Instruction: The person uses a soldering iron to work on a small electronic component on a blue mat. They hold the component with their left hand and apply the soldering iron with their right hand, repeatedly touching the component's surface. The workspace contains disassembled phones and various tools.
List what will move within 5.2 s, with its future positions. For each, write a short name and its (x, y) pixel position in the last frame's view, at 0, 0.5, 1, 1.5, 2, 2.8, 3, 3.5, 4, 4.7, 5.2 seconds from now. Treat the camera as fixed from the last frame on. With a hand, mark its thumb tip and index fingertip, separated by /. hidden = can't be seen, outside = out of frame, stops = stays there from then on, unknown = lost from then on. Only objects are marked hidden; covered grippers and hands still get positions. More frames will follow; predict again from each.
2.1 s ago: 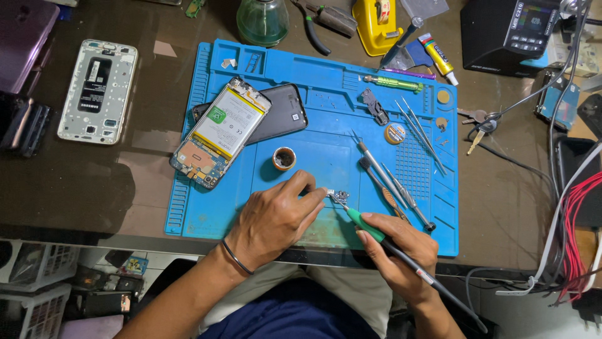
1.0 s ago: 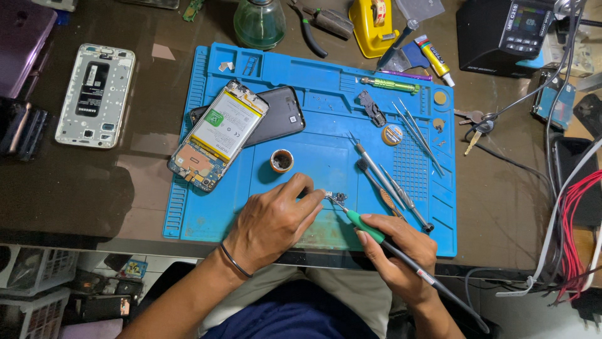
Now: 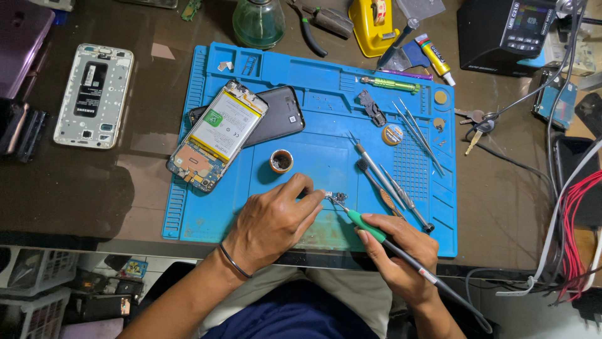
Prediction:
soldering iron with green grip: (391, 246) (392, 245) (401, 249) (404, 250) (424, 251) (587, 227) outside outside outside outside outside
small phone circuit board: (333, 196) (333, 195) (333, 200) (333, 205) (335, 204) (338, 204) (346, 200) (347, 190) stops
left hand: (320, 203)/(318, 198) (318, 203)/(318, 197) (321, 203)/(314, 207) (324, 211)/(320, 209) (298, 210)/(354, 199) (332, 207)/(333, 196) (341, 204)/(347, 190) (341, 199)/(352, 179) stops
right hand: (361, 233)/(365, 219) (362, 233)/(366, 219) (372, 236)/(378, 220) (378, 238)/(385, 216) (402, 237)/(408, 214) (576, 209)/(574, 201) outside (594, 49)/(586, 47) (601, 52)/(594, 49) outside outside/(593, 58)

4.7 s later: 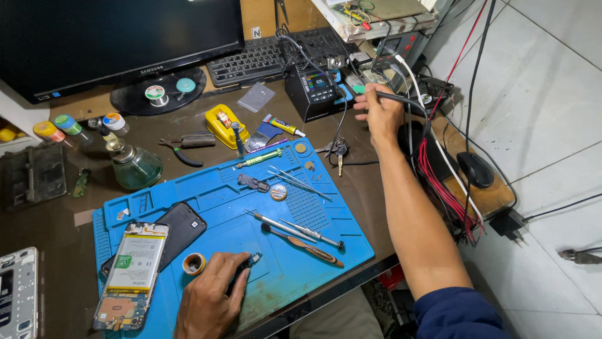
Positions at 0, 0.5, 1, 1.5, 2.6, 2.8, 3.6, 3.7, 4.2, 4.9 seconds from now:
soldering iron with green grip: (380, 94) (378, 98) (371, 98) (367, 104) (370, 107) (370, 102) (363, 107) (368, 104) (369, 106) (369, 108)
right hand: (369, 87)/(365, 85) (366, 90)/(362, 91) (355, 93)/(355, 85) (353, 99)/(352, 93) (358, 100)/(357, 96) (360, 97)/(360, 87) (351, 103)/(351, 91) (358, 98)/(358, 87) (358, 100)/(359, 92) (358, 101)/(358, 97)

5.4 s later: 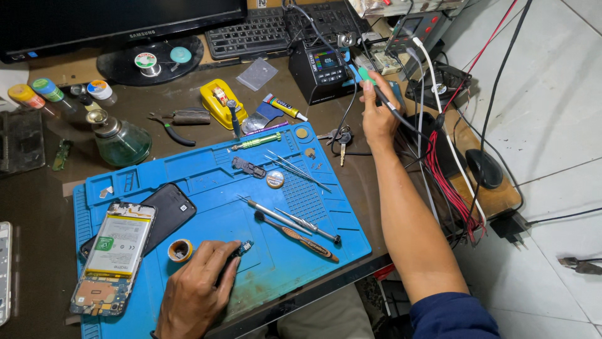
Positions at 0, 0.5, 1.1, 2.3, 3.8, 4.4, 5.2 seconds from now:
soldering iron with green grip: (377, 90) (377, 96) (375, 93) (301, 285) (292, 302) stops
small phone circuit board: (241, 250) (241, 249) (241, 249) (223, 268) stops
left hand: (239, 261)/(239, 241) (239, 260)/(239, 241) (238, 260)/(239, 241) (211, 271)/(222, 259) (211, 276)/(223, 264) stops
right hand: (369, 83)/(368, 73) (366, 88)/(364, 83) (364, 86)/(364, 76) (279, 291)/(275, 267) (270, 302)/(266, 286) stops

